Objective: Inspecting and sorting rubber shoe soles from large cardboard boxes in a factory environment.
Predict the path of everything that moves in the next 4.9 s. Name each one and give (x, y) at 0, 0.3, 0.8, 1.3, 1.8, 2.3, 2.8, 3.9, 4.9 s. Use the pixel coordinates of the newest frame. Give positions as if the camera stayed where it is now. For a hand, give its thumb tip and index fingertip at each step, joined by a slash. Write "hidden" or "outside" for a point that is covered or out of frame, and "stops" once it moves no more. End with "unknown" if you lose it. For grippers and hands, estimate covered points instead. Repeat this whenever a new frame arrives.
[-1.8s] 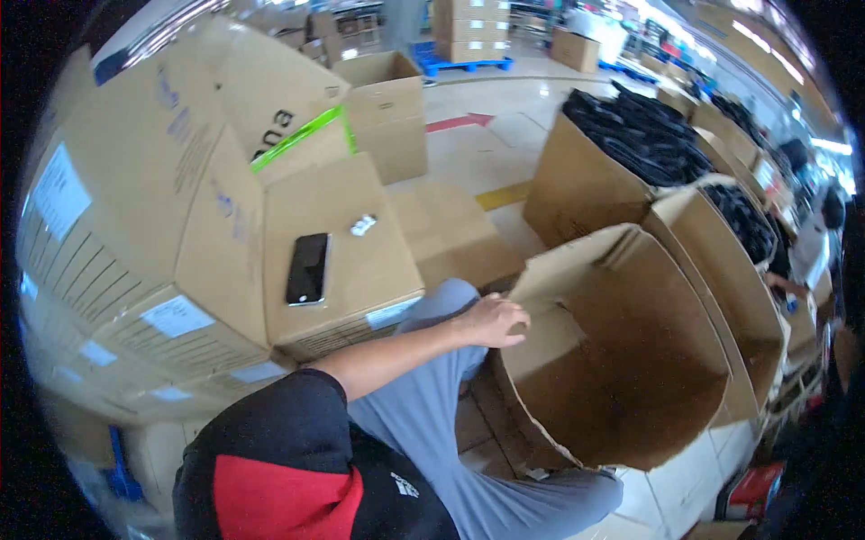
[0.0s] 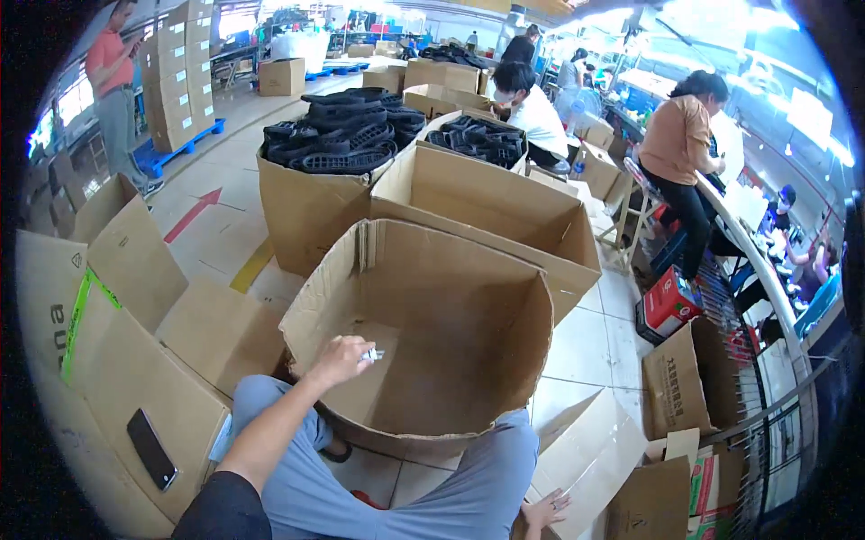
small white box cutter: (372, 355) (387, 353) (410, 385) (503, 492) (523, 519) (527, 512) (533, 514) (540, 521) (529, 454)
left hand: (376, 362)/(378, 346) (389, 361)/(389, 350) (414, 386)/(418, 379) (482, 496)/(495, 463) (302, 320)/(302, 311) (308, 333)/(311, 329) (309, 335)/(311, 332) (311, 341)/(314, 338) (314, 349)/(315, 347)
right hand: (518, 504)/(566, 491) (538, 498)/(568, 489) (566, 483)/(583, 478) (488, 501)/(500, 479) (515, 520)/(523, 519) (524, 508)/(515, 512) (532, 509)/(521, 511) (544, 517)/(533, 519) (527, 458)/(536, 455)

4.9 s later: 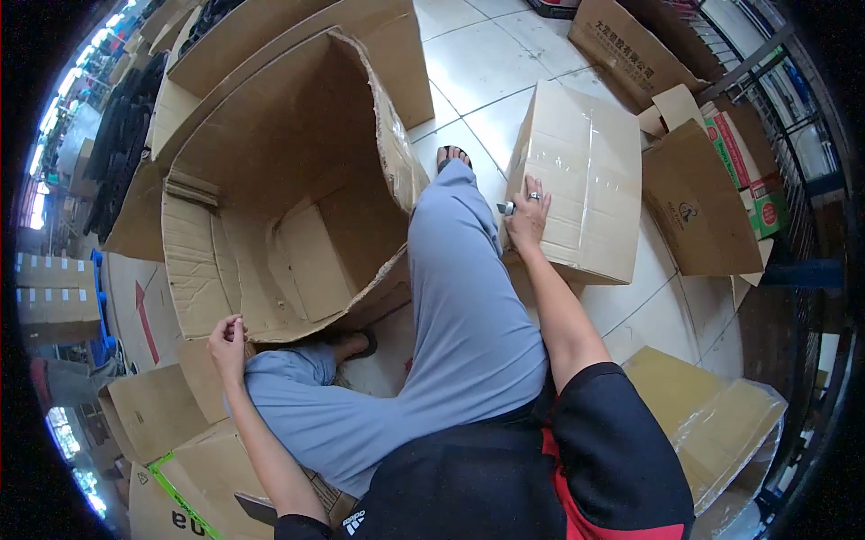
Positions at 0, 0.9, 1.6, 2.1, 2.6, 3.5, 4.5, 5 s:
small white box cutter: (507, 208) (538, 214) (641, 319) (662, 290) (628, 294) (552, 302) (546, 299) (545, 297)
small taped cardboard box: (574, 189) (597, 223) (601, 263) (602, 257) (576, 200) stops
left hand: (238, 319)/(239, 316) (242, 318)/(240, 310) (240, 327)/(239, 321) (239, 318)/(240, 317) (265, 325)/(262, 322) (245, 335)/(245, 329) stops
right hand: (511, 213)/(516, 203) (528, 214)/(539, 204) (636, 307)/(636, 307) (662, 282)/(662, 286) (592, 156)/(591, 150) (542, 304)/(543, 308) (536, 301)/(538, 303) (535, 301)/(538, 305)

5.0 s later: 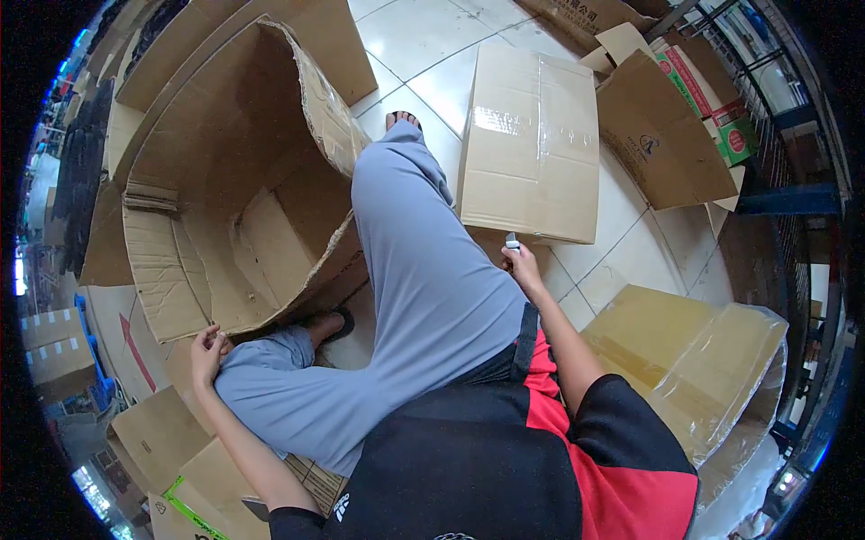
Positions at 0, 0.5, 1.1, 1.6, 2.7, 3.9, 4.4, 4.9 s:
small white box cutter: (512, 243) (517, 241) (525, 248) (518, 245) (568, 259) (554, 60) (552, 58) (550, 74)
small taped cardboard box: (531, 146) (531, 146) (531, 146) (531, 146) (531, 146) (523, 144) (520, 143) (514, 139)
left hand: (222, 333)/(218, 327) (222, 334)/(219, 328) (222, 334)/(219, 327) (222, 334)/(219, 328) (222, 334)/(218, 328) (221, 346)/(222, 350) stops
right hand: (502, 248)/(506, 253) (511, 238)/(507, 249) (516, 242)/(517, 244) (518, 236)/(511, 248) (575, 245)/(567, 259) (554, 61)/(557, 56) (553, 58)/(554, 52) (550, 77)/(549, 75)

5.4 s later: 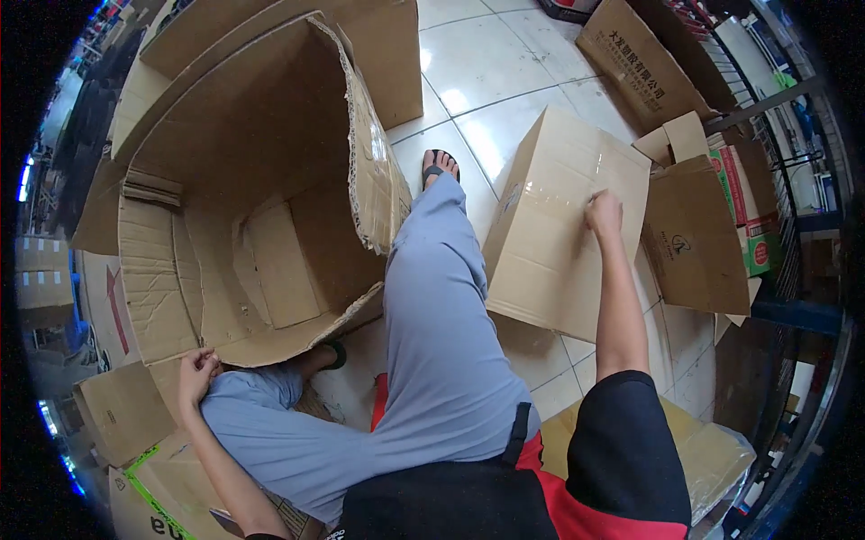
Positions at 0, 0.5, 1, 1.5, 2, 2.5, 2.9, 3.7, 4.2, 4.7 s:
small white box cutter: (596, 201) (578, 255) (555, 314) (652, 266) (198, 429) (202, 508) (198, 516) outside stops
small taped cardboard box: (565, 224) (569, 250) (540, 298) (540, 298) (540, 298) (540, 298) (540, 298) (540, 298) (541, 275) (624, 280)
left hand: (213, 358)/(212, 353) (217, 351)/(214, 342) (216, 352)/(213, 339) (285, 383)/(289, 362) (198, 425)/(202, 401) (202, 500)/(203, 509) (175, 496)/(177, 521) (196, 390)/(173, 386) (203, 408)/(189, 406) (207, 393)/(196, 391)
right hand: (597, 202)/(594, 204) (575, 271)/(574, 269) (555, 324)/(556, 322) (635, 292)/(647, 275) (274, 456)/(239, 449) (599, 274)/(614, 266) (606, 256)/(632, 247) (574, 227)/(589, 238) (476, 189)/(509, 170) (492, 182)/(529, 162)

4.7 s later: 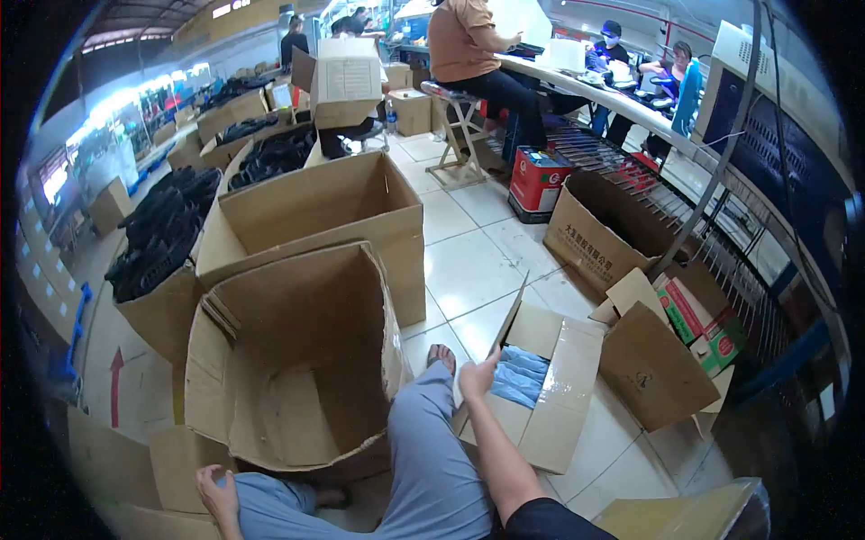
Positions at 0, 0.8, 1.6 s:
small taped cardboard box: (535, 385) (539, 392) (567, 397)
right hand: (473, 361)/(498, 345) (529, 412)/(555, 400) (621, 420)/(621, 420)

